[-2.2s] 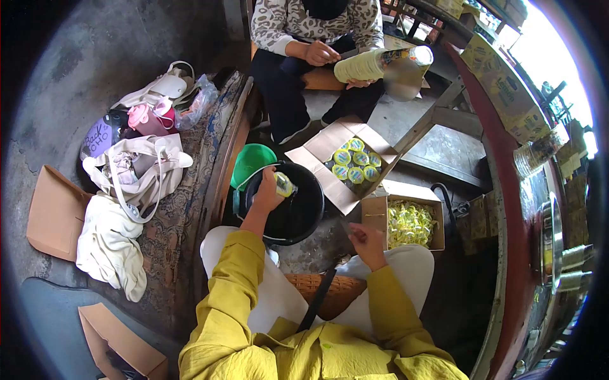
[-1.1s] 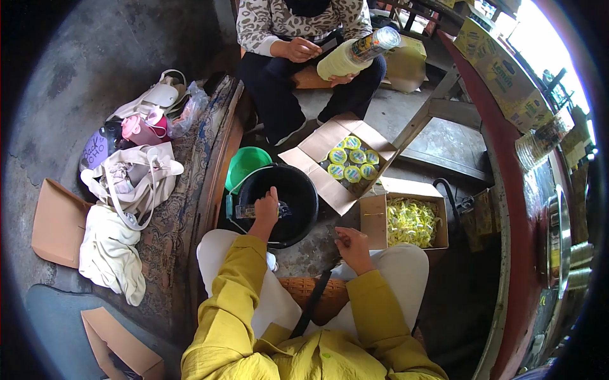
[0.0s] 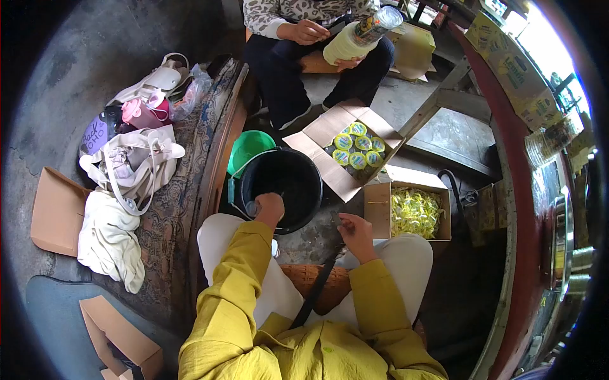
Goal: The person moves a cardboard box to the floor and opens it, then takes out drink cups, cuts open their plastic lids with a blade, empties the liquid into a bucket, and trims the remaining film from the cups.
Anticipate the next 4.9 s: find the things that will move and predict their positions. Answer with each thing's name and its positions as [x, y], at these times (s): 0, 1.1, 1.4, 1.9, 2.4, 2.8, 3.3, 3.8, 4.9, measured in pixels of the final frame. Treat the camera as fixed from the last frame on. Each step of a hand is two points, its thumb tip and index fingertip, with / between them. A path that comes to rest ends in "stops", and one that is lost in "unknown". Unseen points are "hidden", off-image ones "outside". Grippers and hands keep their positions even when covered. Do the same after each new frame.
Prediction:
clear plastic drink cup with yellow rim: [254, 207] [277, 218] [277, 216] [277, 215] [282, 183] [293, 193] [297, 196] [311, 219] [339, 225]
flat metal blade: [337, 220] [345, 213] [346, 212] [354, 207] [357, 206] [355, 202] [334, 186] [339, 207] [372, 227]
yellow printed lid film: hidden [282, 218] [280, 216] [281, 216] [284, 180] [292, 162] [307, 188] [336, 207] [364, 216]
left hand: [277, 208]/[273, 200] [280, 215]/[273, 204] [280, 213]/[272, 204] [278, 219]/[272, 208] [287, 183]/[274, 180] [283, 171]/[294, 167] [306, 226]/[295, 174] [332, 255]/[300, 178] [334, 253]/[331, 194]
right hand: [340, 228]/[341, 215] [348, 223]/[350, 209] [348, 221]/[351, 208] [352, 219]/[358, 204] [353, 219]/[361, 205] [351, 216]/[358, 205] [372, 197]/[363, 191] [370, 219]/[356, 206] [398, 230]/[413, 222]

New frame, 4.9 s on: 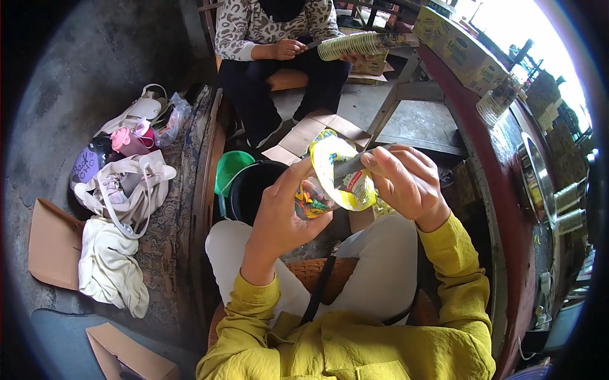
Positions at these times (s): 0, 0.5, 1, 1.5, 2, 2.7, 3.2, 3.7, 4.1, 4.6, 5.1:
clear plastic drink cup with yellow rim: [326, 184] [327, 183] [333, 190] [332, 191] [342, 207] [338, 188] [333, 187] [335, 185] [333, 177] [333, 180] [341, 191]
flat metal blade: [349, 166] [350, 166] [352, 174] [355, 175] [358, 184] [352, 174] [361, 160] [368, 154] [370, 156] [369, 159] [366, 163]
yellow printed lid film: [344, 174] [343, 173] [346, 178] [345, 179] [353, 198] [346, 175] [340, 176] [341, 174] [340, 166] [340, 168] [348, 180]
left hand: [327, 211]/[316, 159] [331, 209]/[316, 160] [343, 219]/[331, 173] [341, 222]/[330, 177] [340, 250]/[348, 206] [339, 227]/[333, 165] [341, 226]/[335, 171] [347, 216]/[325, 163] [339, 196]/[327, 162] [339, 202]/[329, 171] [348, 222]/[344, 180]
right hand: [370, 172]/[372, 146] [374, 167]/[378, 142] [379, 168]/[386, 141] [382, 164]/[390, 138] [378, 178]/[386, 152] [379, 168]/[373, 143] [390, 173]/[384, 154] [394, 167]/[389, 155] [392, 171]/[386, 157] [388, 173]/[383, 159] [386, 175]/[380, 161]

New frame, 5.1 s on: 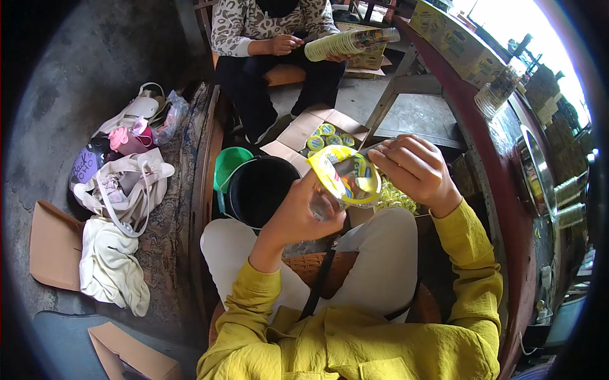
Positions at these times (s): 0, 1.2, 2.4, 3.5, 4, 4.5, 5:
clear plastic drink cup with yellow rim: [338, 183] [348, 184] [348, 211] [350, 208] [354, 222] [344, 207] [349, 195]
flat metal blade: [362, 155] [379, 159] [377, 170] [382, 167] [385, 174] [361, 178] [413, 137]
yellow printed lid film: [344, 173] [347, 171] [354, 209] [364, 205] [367, 217] [378, 197] [389, 153]
left hand: [345, 215]/[340, 172] [350, 209]/[339, 166] [343, 255]/[360, 224] [352, 245]/[362, 200] [346, 269]/[370, 243] [343, 250]/[365, 215] [345, 235]/[359, 197]
right hand: [383, 167]/[376, 152] [388, 175]/[382, 165] [386, 192]/[380, 178] [392, 189]/[386, 173] [394, 194]/[387, 181] [397, 188]/[379, 177] [424, 147]/[416, 139]

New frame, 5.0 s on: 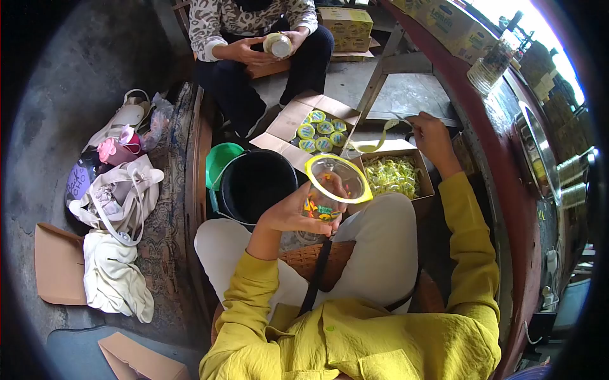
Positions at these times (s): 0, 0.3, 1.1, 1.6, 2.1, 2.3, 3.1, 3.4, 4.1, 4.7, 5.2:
clear plastic drink cup with yellow rim: [332, 188] [324, 178] [312, 178] [303, 195] [311, 217] [311, 217] [288, 152] [296, 173] [302, 173] [304, 173] [315, 176]
flat metal blade: [402, 119] [411, 137] [369, 125] [349, 167] [325, 176] [322, 178] [368, 172] [354, 176] [362, 177] [359, 172] [368, 154]
left hand: [330, 232]/[344, 190] [327, 222]/[334, 180] [310, 212]/[306, 151] [289, 225]/[304, 168] [278, 240]/[310, 173] [283, 247]/[309, 174] [292, 191]/[274, 135] [327, 206]/[275, 147] [334, 214]/[293, 146] [335, 204]/[289, 149] [337, 209]/[297, 153]
right hand: [415, 129]/[406, 121] [417, 145]/[411, 139] [401, 129]/[393, 123] [387, 170]/[380, 158] [370, 177]/[356, 166] [364, 177]/[352, 162] [354, 189]/[367, 182] [344, 194]/[357, 186] [347, 197]/[360, 190] [345, 193]/[359, 188] [353, 182]/[364, 173]

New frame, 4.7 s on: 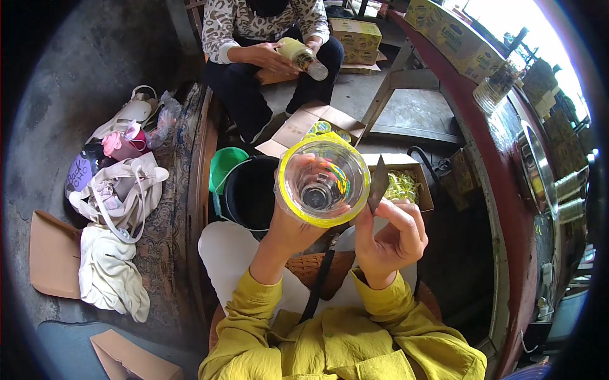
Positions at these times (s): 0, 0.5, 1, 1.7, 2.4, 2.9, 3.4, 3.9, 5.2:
clear plastic drink cup with yellow rim: [323, 181] [331, 185] [325, 181] [338, 186] [334, 190] [338, 194] [333, 185] [336, 193] [336, 198]
flat metal blade: [378, 183] [386, 167] [383, 178] [392, 167] [383, 173] [384, 166] [383, 178] [376, 184] [366, 190]
left hand: [350, 213]/[310, 157] [350, 218]/[315, 162] [349, 217]/[316, 158] [353, 218]/[326, 160] [348, 227]/[328, 164] [350, 231]/[330, 166] [348, 223]/[325, 160] [349, 227]/[327, 165] [348, 228]/[328, 170]
right hand: [363, 203]/[377, 199] [369, 193]/[383, 184] [368, 200]/[383, 193] [375, 190]/[389, 182] [375, 195]/[386, 188] [377, 192]/[388, 183] [375, 196]/[385, 192] [379, 196]/[382, 190] [381, 204]/[384, 196]

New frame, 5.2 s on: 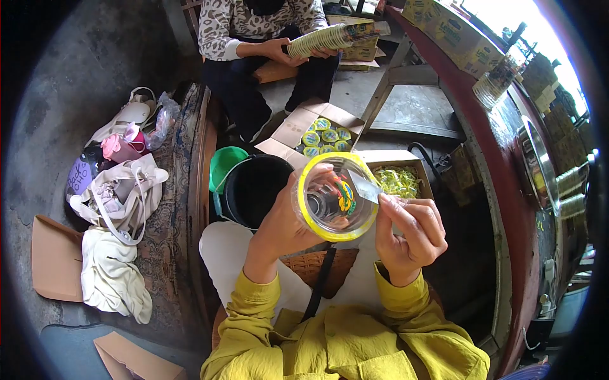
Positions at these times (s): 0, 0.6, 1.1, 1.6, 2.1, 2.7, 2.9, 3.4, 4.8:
clear plastic drink cup with yellow rim: [336, 197] [340, 195] [329, 192] [359, 179] [332, 171] [304, 180] [312, 178] [302, 171] [313, 170]
flat metal blade: [365, 188] [381, 170] [395, 184] [410, 163] [405, 125] [360, 131] [369, 135] [363, 140] [362, 130]
left hand: [349, 227]/[327, 169] [354, 228]/[331, 164] [359, 222]/[324, 152] [380, 204]/[362, 141] [363, 204]/[327, 134] [335, 215]/[287, 146] [345, 218]/[306, 144] [336, 208]/[280, 137] [342, 204]/[297, 139]
right hand: [381, 203]/[384, 194] [392, 193]/[398, 182] [417, 192]/[426, 185] [434, 177]/[443, 157] [404, 151]/[417, 131] [361, 160]/[371, 142] [367, 163]/[380, 142] [358, 170]/[372, 155] [363, 155]/[371, 139]

